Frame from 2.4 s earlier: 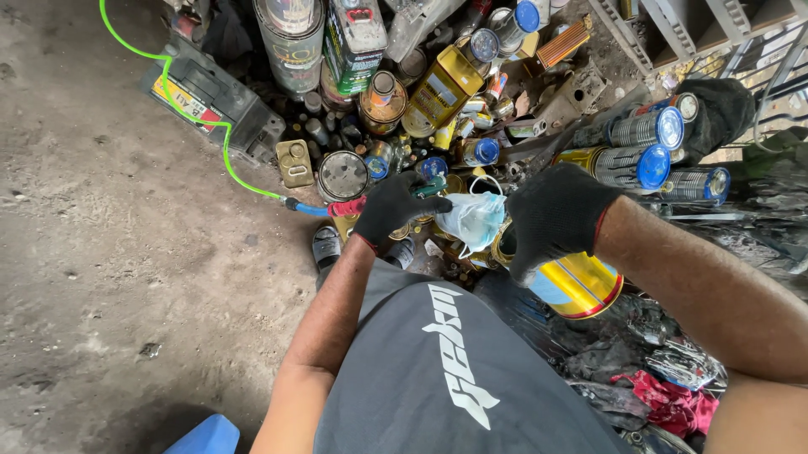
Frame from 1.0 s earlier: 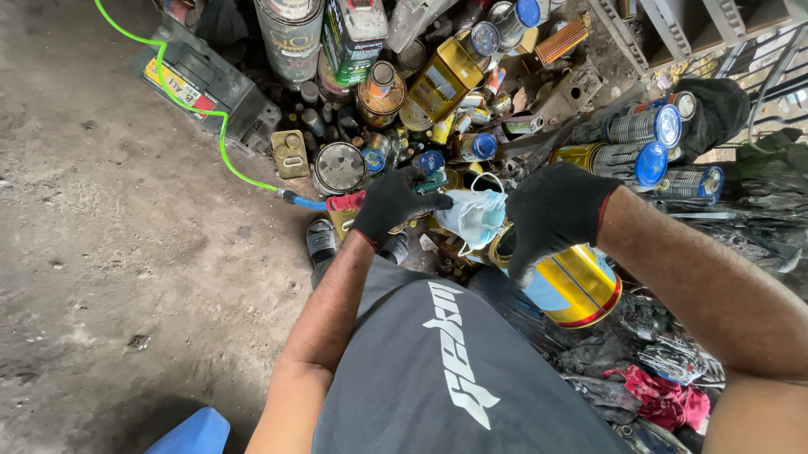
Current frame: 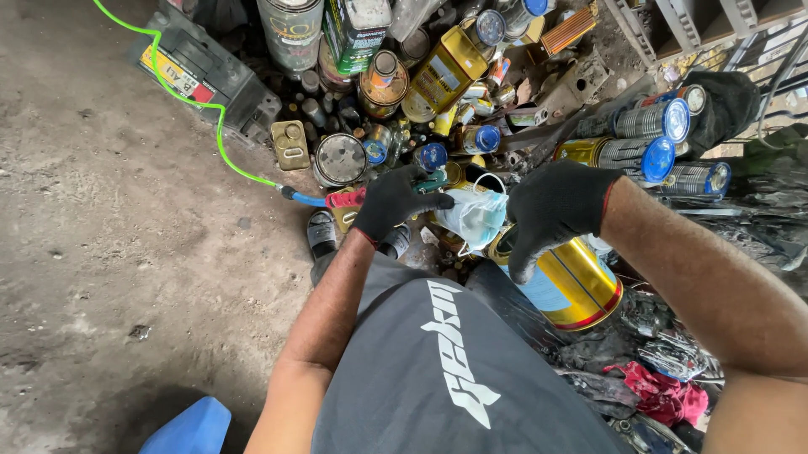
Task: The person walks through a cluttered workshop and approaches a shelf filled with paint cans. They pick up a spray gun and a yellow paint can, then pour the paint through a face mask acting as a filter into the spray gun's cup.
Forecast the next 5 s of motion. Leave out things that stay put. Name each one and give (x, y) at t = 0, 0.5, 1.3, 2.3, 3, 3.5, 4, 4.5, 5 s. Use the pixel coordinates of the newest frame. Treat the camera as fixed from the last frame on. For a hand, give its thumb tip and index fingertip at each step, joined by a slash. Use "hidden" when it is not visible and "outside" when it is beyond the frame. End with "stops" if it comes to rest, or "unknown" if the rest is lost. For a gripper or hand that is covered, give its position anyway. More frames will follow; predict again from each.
yellow paint can: (566, 281) (562, 283) (563, 280) (562, 276) (547, 281) (563, 228) (557, 221) (578, 221) (578, 221)
spray gun with white cup: (438, 193) (439, 195) (438, 197) (441, 198) (460, 182) (474, 186) stops
light blue face mask: (475, 216) (475, 217) (475, 221) (478, 222) (479, 203) (491, 203) stops
left hand: (450, 207)/(428, 179) (450, 208)/(427, 179) (451, 209)/(428, 185) (453, 210)/(428, 183) (452, 190)/(444, 173) (469, 188)/(468, 182) stops
right hand: (527, 281)/(537, 234) (526, 280)/(534, 238) (528, 271)/(528, 240) (534, 262)/(516, 240) (539, 299)/(576, 251) (542, 240)/(589, 209) (528, 238)/(574, 201) (559, 220)/(576, 204) (572, 232)/(549, 215)

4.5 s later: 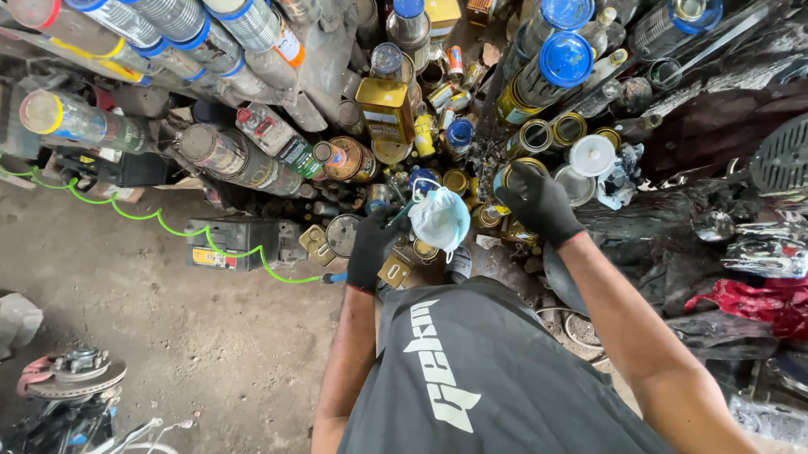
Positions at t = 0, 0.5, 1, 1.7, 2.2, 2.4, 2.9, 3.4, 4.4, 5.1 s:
light blue face mask: (441, 218) (440, 217) (439, 226) (430, 225) stops
right hand: (498, 193)/(513, 164) (490, 211)/(473, 203) (451, 201)/(450, 203) (446, 203)/(445, 196) (444, 201)/(442, 196) (445, 202)/(443, 197) (445, 201)/(443, 194) (445, 219)/(441, 198) (450, 210)/(445, 199) (452, 210)/(448, 200)

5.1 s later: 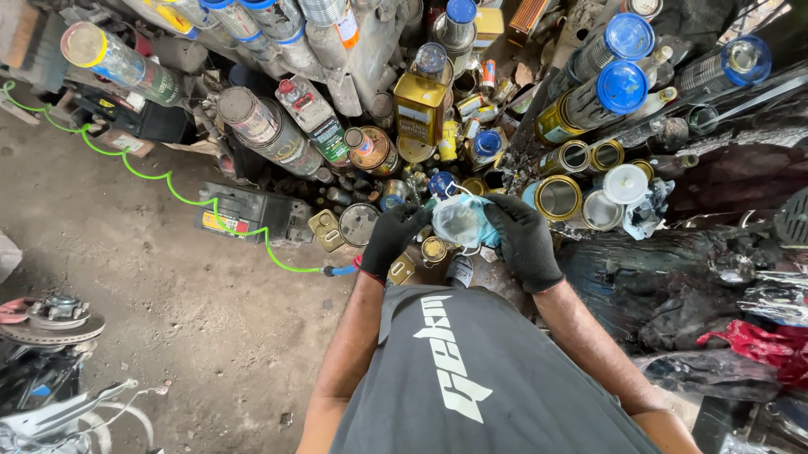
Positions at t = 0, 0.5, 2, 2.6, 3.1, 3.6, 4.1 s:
spray gun with white cup: (437, 213) (437, 214) (448, 215) (458, 217) (460, 213) (461, 217) (451, 219)
light blue face mask: (463, 221) (463, 222) (490, 215) (550, 197) (564, 198) stops
white plastic cup lid: (625, 184) (625, 184) (625, 184) (625, 184) (640, 182) (620, 185) (496, 216)
left hand: (428, 214)/(422, 210) (428, 214)/(424, 212) (438, 213)/(432, 210) (441, 212)/(438, 209) (440, 210)/(438, 206) (442, 213)/(440, 214) (434, 216)/(428, 213)
right hand: (489, 212)/(485, 202) (489, 212)/(487, 202) (519, 205)/(508, 198) (567, 202)/(577, 191) (588, 209)/(619, 195) (592, 197)/(630, 166) (498, 253)/(468, 196)

